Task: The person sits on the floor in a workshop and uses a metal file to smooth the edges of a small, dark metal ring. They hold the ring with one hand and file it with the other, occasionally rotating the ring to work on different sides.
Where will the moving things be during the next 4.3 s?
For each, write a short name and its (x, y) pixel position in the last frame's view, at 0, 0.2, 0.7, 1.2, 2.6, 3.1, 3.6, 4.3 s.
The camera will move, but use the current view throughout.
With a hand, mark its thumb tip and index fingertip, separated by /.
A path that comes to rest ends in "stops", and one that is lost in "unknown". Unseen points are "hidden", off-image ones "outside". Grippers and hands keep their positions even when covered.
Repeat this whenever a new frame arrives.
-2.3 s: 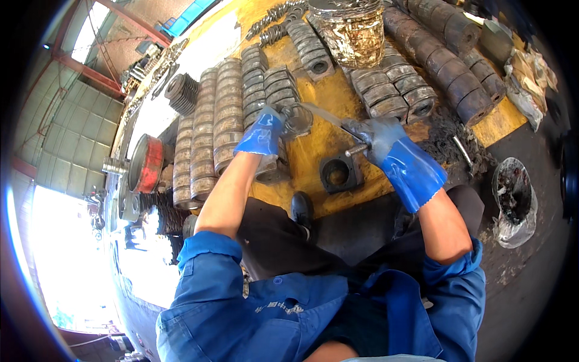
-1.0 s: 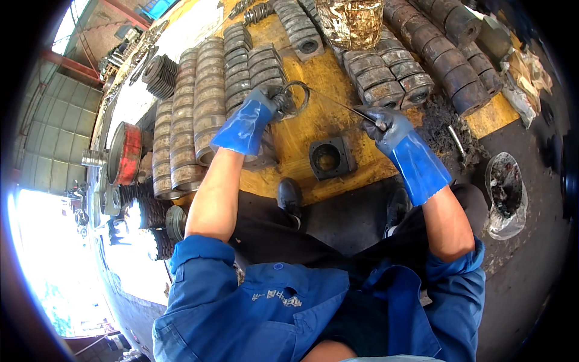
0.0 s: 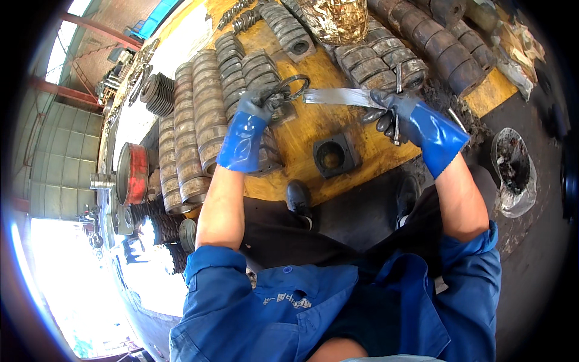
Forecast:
small dark metal ring: (291, 89) (290, 90) (284, 87) (274, 77) (302, 106) (297, 105) (276, 58) (288, 54)
flat metal file with crossbar handle: (348, 97) (352, 97) (341, 103) (331, 102) (345, 109) (332, 118) (339, 87) (346, 73)
left hand: (277, 98)/(279, 87) (271, 100)/(273, 91) (267, 100)/(268, 90) (255, 89)/(263, 81) (298, 107)/(295, 107) (290, 107)/(286, 104) (265, 73)/(268, 67) (281, 87)/(295, 70)
right hand: (374, 92)/(372, 112) (379, 89)/(375, 106) (380, 92)/(372, 107) (372, 94)/(366, 108) (364, 121)/(359, 104) (375, 140)/(355, 129) (382, 97)/(360, 103) (396, 89)/(373, 94)

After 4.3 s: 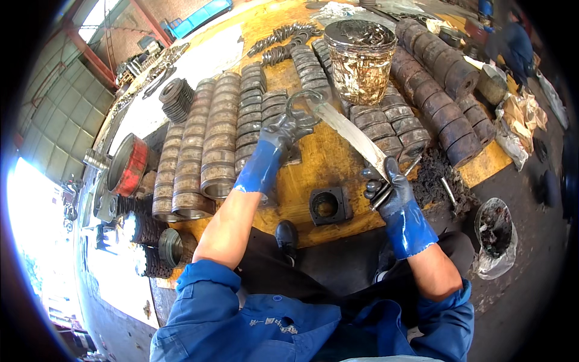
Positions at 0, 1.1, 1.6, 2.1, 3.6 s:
small dark metal ring: (306, 108) (299, 115) (313, 139) (306, 136) (306, 136)
flat metal file with crossbar handle: (355, 137) (361, 134) (351, 141) (512, 138) (485, 263)
left hand: (293, 136)/(308, 124) (289, 124)/(294, 122) (302, 142)/(305, 139) (297, 139)/(299, 136) (289, 140)/(294, 135)
right hand: (395, 158)/(373, 159) (398, 153)/(381, 154) (389, 156)/(371, 156) (525, 165)/(506, 153) (491, 275)/(484, 270)

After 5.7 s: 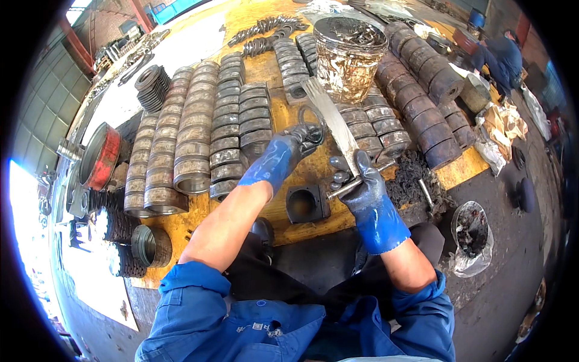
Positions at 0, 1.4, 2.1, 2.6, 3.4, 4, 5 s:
small dark metal ring: (311, 125) (286, 118) (306, 134) (306, 163) (296, 145) (289, 141) (290, 140)
flat metal file with crossbar handle: (337, 129) (352, 147) (330, 163) (315, 188) (318, 167) (325, 166) (334, 159)
left hand: (306, 126)/(313, 125) (300, 116)/(297, 104) (310, 139)/(301, 131) (298, 155)/(297, 153) (291, 134)/(287, 135) (279, 132)/(279, 131) (280, 134)/(278, 130)
right hand: (365, 152)/(343, 150) (369, 164)/(357, 161) (345, 176)/(339, 173) (331, 199)/(322, 183) (335, 179)/(330, 173) (349, 188)/(342, 174) (360, 170)/(350, 165)

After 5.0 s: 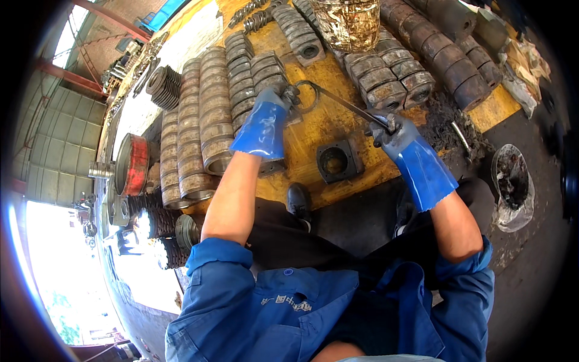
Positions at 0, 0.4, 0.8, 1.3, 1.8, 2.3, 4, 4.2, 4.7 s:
small dark metal ring: (304, 97) (302, 85) (309, 81) (303, 104) (303, 105) (297, 93) (303, 83) (307, 92) (288, 61)
flat metal file with crossbar handle: (351, 107) (352, 109) (354, 106) (345, 115) (345, 111) (348, 106) (357, 102) (354, 111) (353, 91)
left hand: (291, 93)/(289, 90) (289, 87)/(287, 86) (299, 87)/(297, 83) (298, 101)/(296, 99) (296, 99)/(293, 96) (281, 93)/(284, 86) (291, 86)/(293, 81) (296, 94)/(295, 87) (277, 75)/(282, 69)
right hand: (381, 114)/(370, 111) (372, 125)/(366, 123) (376, 117)/(369, 119) (374, 147)/(361, 120) (380, 136)/(365, 117) (380, 118)/(367, 118) (381, 115)/(372, 112) (373, 145)/(369, 113) (388, 112)/(374, 109)

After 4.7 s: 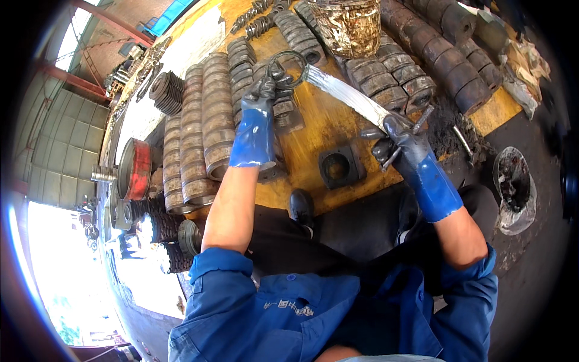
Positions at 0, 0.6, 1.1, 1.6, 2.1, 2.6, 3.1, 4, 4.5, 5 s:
small dark metal ring: (288, 70) (295, 76) (304, 94) (299, 90) (302, 94) (307, 101) (312, 110) (328, 56) hidden hidden
flat metal file with crossbar handle: (353, 99) (350, 94) (353, 106) (355, 101) (357, 100) (363, 94) (365, 93) (440, 56) (498, 75) (541, 194)
left hand: (278, 83)/(282, 77) (278, 82)/(285, 79) (283, 98)/(283, 95) (286, 96)/(287, 93) (289, 102)/(292, 98) (297, 105)/(299, 102) (304, 113)/(306, 111) (322, 50)/(334, 53) (333, 111)/(348, 113) (292, 106)/(307, 102)
right hand: (387, 119)/(374, 116) (394, 115)/(378, 115) (392, 119)/(380, 121) (398, 114)/(384, 118) (400, 114)/(388, 116) (404, 108)/(387, 112) (405, 110)/(387, 115) (475, 86)/(451, 82) (515, 102)/(492, 87) (544, 213)/(535, 198)

